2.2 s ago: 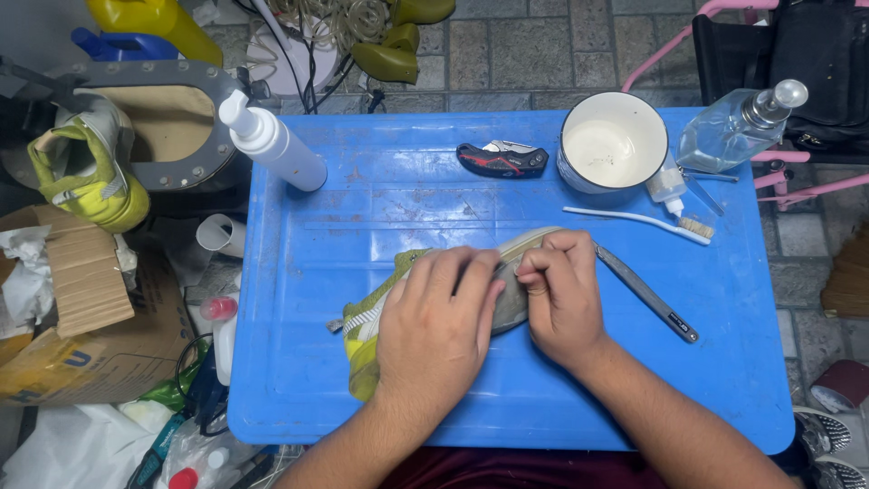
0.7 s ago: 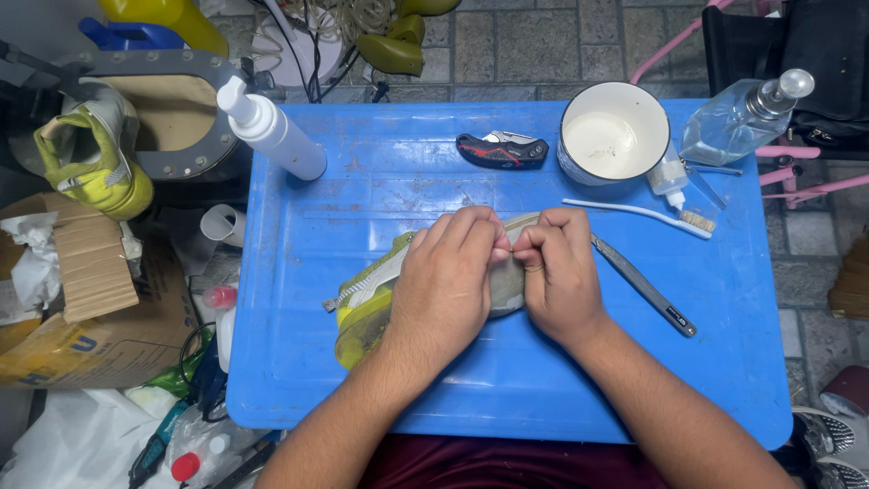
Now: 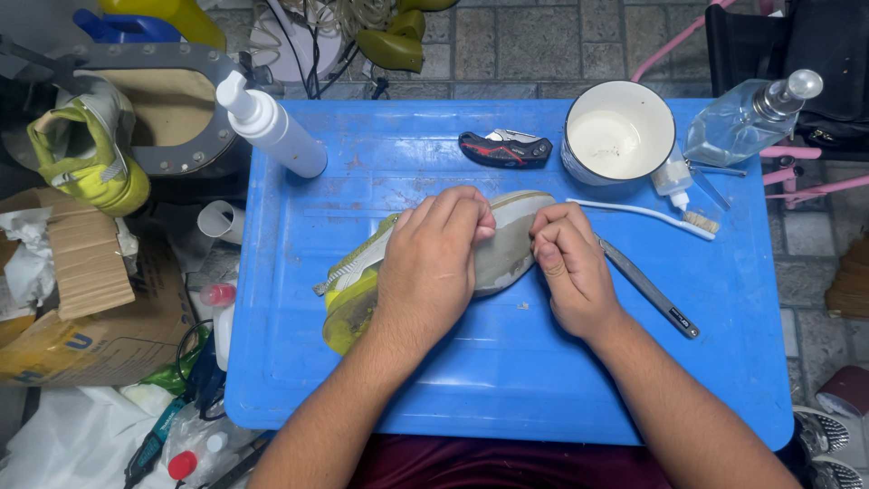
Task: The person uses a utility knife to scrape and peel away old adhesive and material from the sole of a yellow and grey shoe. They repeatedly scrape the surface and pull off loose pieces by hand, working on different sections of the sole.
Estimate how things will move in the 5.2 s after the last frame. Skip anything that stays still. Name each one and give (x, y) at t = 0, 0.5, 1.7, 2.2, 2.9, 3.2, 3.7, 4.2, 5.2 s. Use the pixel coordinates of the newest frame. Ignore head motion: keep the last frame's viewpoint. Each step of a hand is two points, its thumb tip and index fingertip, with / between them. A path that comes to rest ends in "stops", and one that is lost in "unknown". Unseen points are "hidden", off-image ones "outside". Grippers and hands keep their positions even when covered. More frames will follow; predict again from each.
yellow and grey shoe with worn sole: (445, 268) (439, 279) (462, 221) (455, 225) (458, 227) (457, 229) (461, 228) (460, 230) (454, 274)
left hand: (482, 226)/(480, 224) (495, 285)/(495, 280) (502, 277)/(496, 267) (471, 264)/(464, 261) (460, 261)/(456, 265) (491, 287)/(482, 266) (492, 284)/(481, 282) (476, 277)/(462, 271) (529, 300)/(531, 284)
right hand: (541, 243)/(539, 255) (523, 283)/(530, 243) (514, 312)/(509, 267) (493, 307)/(493, 292) (519, 301)/(520, 291) (519, 301)/(521, 267) (510, 308)/(511, 251) (505, 316)/(501, 259) (572, 294)/(543, 258)

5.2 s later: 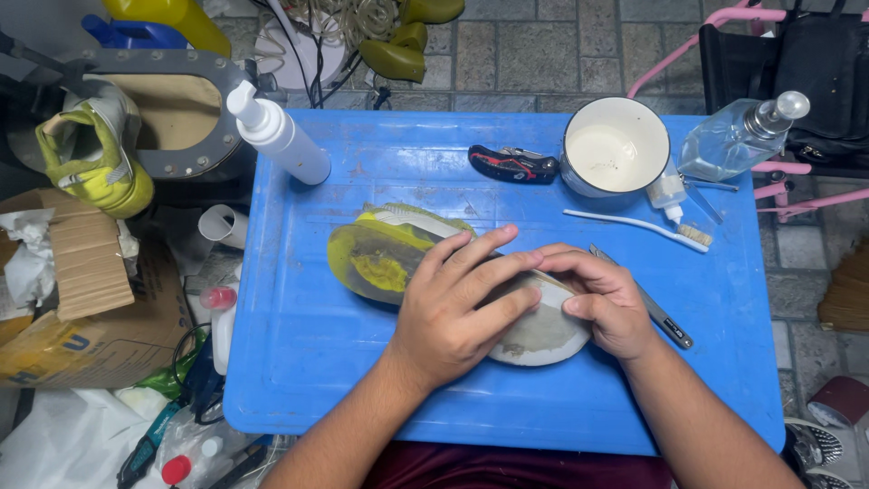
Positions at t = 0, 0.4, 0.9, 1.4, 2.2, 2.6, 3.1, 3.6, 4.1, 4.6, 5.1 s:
yellow and grey shoe with worn sole: (455, 283) (454, 280) (464, 271) (464, 260) stops
grey and red utility knife: (652, 307) (652, 307) (631, 275) (617, 267) (599, 246) (598, 246) (589, 257) (579, 271) (575, 272) (586, 267) (588, 266)
left hand: (529, 309)/(530, 294) (519, 298)/(524, 275) (484, 347)/(525, 233) (512, 343)/(526, 222) unknown
right hand: (570, 304)/(541, 268) (556, 294)/(530, 259) (612, 283)/(622, 246) (588, 278)/(591, 252) (554, 268)/(540, 238) (552, 269)/(538, 240) (557, 270)/(550, 240) (547, 274)/(542, 246) (546, 270)/(543, 245) (554, 263)/(552, 239) (553, 284)/(563, 249)

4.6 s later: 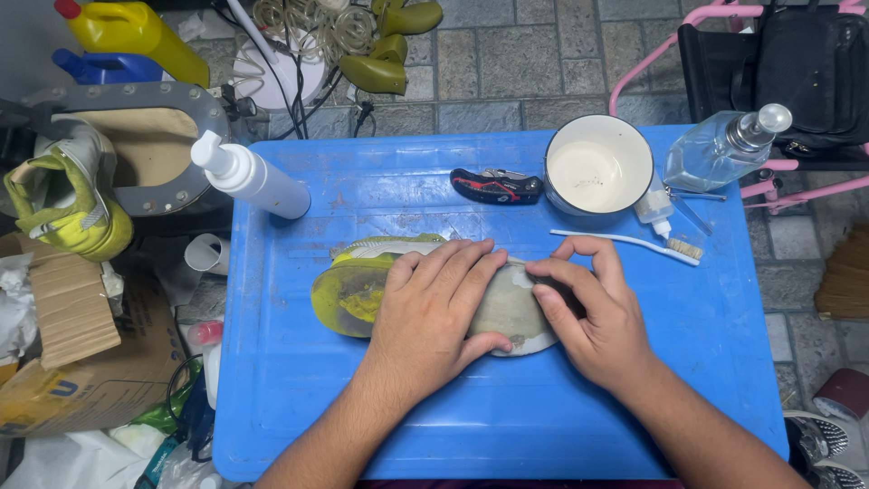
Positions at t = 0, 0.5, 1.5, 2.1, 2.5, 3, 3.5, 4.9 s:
yellow and grey shoe with worn sole: (439, 296) (439, 299) (447, 308) (445, 305) (444, 306) (447, 303) (421, 301) (423, 299)
grey and red utility knife: (570, 300) (573, 296) (586, 301) (611, 288) (600, 293) (553, 286) (460, 296) (485, 265)
left hand: (512, 352)/(497, 250) (495, 319)/(487, 264) (430, 321)/(423, 293) (425, 324)/(401, 284) (434, 327)/(421, 307) (429, 317)/(389, 260) stops
right hand: (540, 291)/(536, 267) (541, 311)/(549, 274) (547, 323)/(548, 287) (596, 284)/(581, 261) (589, 288)/(575, 248) (545, 294)/(538, 274) (450, 295)/(434, 274) (426, 300)/(442, 290)

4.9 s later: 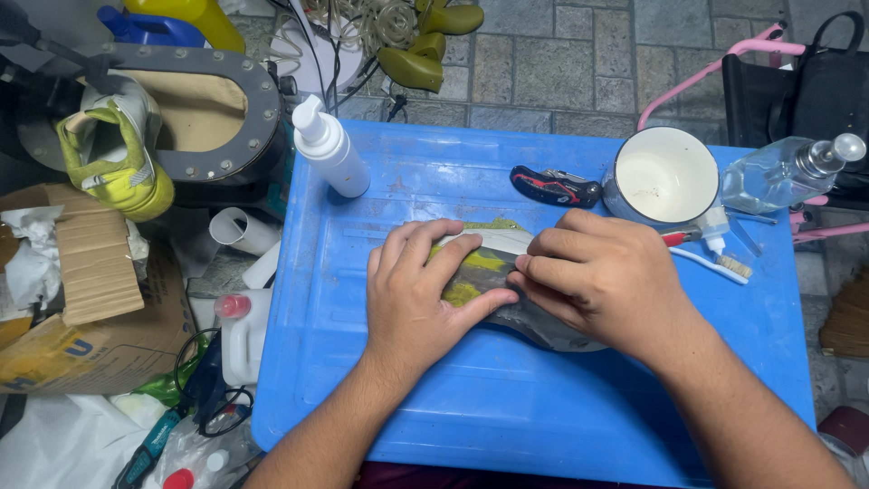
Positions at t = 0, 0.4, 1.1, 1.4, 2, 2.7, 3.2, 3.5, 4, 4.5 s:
yellow and grey shoe with worn sole: (505, 285) (505, 287) (510, 285) (527, 291) (532, 292) (519, 293) (518, 294) (519, 288) (523, 289) (526, 285)
grey and red utility knife: (611, 253) (611, 247) (613, 254) (727, 290) (737, 315) (748, 346) stops
left hand: (513, 300)/(474, 243) (511, 300)/(475, 243) (514, 300)/(484, 247) (507, 298)/(506, 277) (508, 315)/(507, 278) (508, 299)/(500, 277) (502, 308)/(504, 289) (497, 302)/(477, 260) (516, 276)/(516, 271) (516, 280)/(517, 267)
right hand: (518, 284)/(538, 277) (515, 286)/(539, 278) (535, 280)/(558, 271) (688, 276)/(700, 261) (685, 298)/(685, 281) (520, 318)/(522, 263) (520, 317)/(524, 263) (521, 310)/(531, 252) (523, 306)/(533, 248) (528, 303)/(536, 249)

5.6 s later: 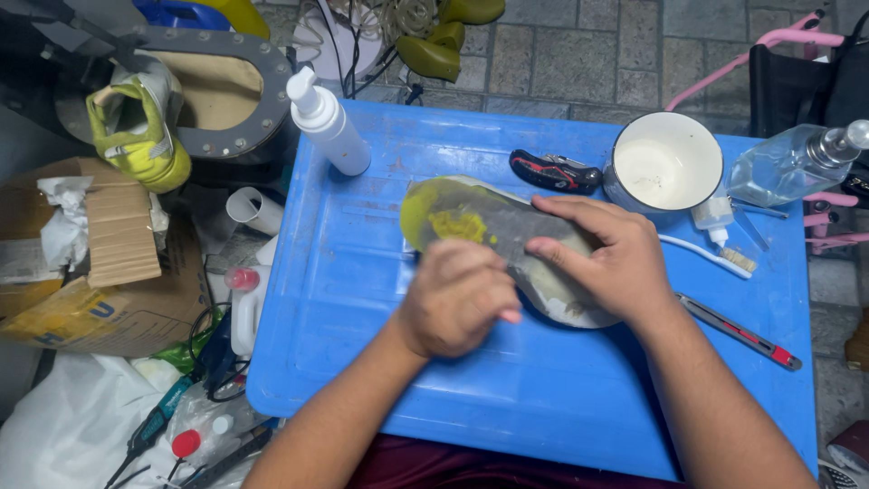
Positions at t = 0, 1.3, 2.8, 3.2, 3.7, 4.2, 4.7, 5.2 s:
yellow and grey shoe with worn sole: (513, 247) (493, 255) (507, 259) (509, 258) (520, 251) (518, 253) (506, 256) (500, 256)
grey and red utility knife: (735, 330) (735, 330) (735, 330) (735, 330) (735, 330) (735, 330) (710, 301) (664, 303)
left hand: (522, 310)/(508, 299) (428, 236)/(421, 220) (425, 246)/(418, 243) (488, 266)/(486, 218) (495, 272)/(487, 235) (556, 290)/(545, 221) (552, 266)/(533, 228) (556, 292)/(551, 232)
right hand: (533, 245)/(540, 200) (543, 241)/(539, 214) (558, 247)/(548, 219) (571, 276)/(576, 231) (596, 276)/(593, 245) (589, 294)/(579, 267) (686, 301)/(697, 272) (635, 302)/(647, 274)

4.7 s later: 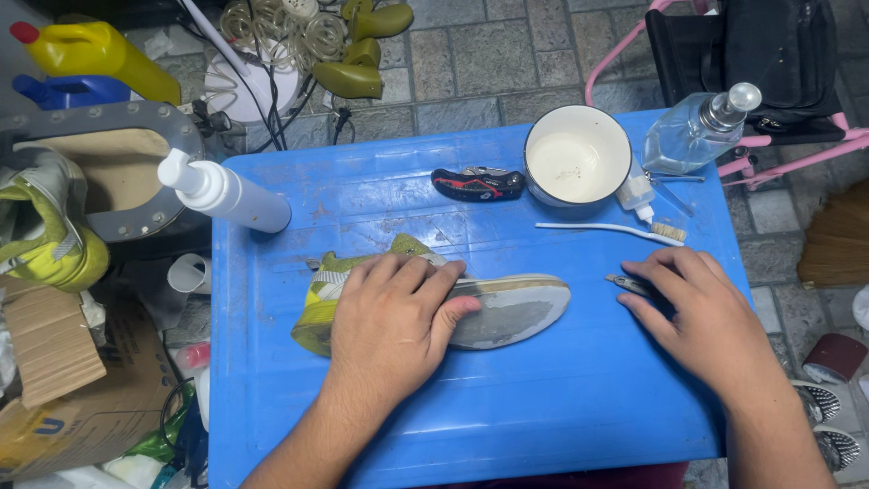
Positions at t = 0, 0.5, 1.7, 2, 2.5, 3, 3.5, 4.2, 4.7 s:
grey and red utility knife: (652, 292) (603, 308) (564, 298) (550, 303) (549, 303) (546, 302) (547, 303) (550, 300) (587, 310)
left hand: (477, 304)/(456, 265) (486, 329)/(470, 268) (481, 321)/(458, 259) (485, 319)/(459, 257) (485, 320)/(460, 259) (487, 321)/(462, 257) (488, 320)/(463, 257) (488, 321)/(465, 258) (481, 313)/(479, 271)
right hand: (625, 300)/(630, 270) (572, 316)/(577, 287) (577, 319)/(557, 278) (558, 320)/(549, 289) (556, 319)/(549, 290) (553, 318)/(547, 289) (554, 316)/(546, 289) (561, 313)/(551, 288) (570, 312)/(565, 294)

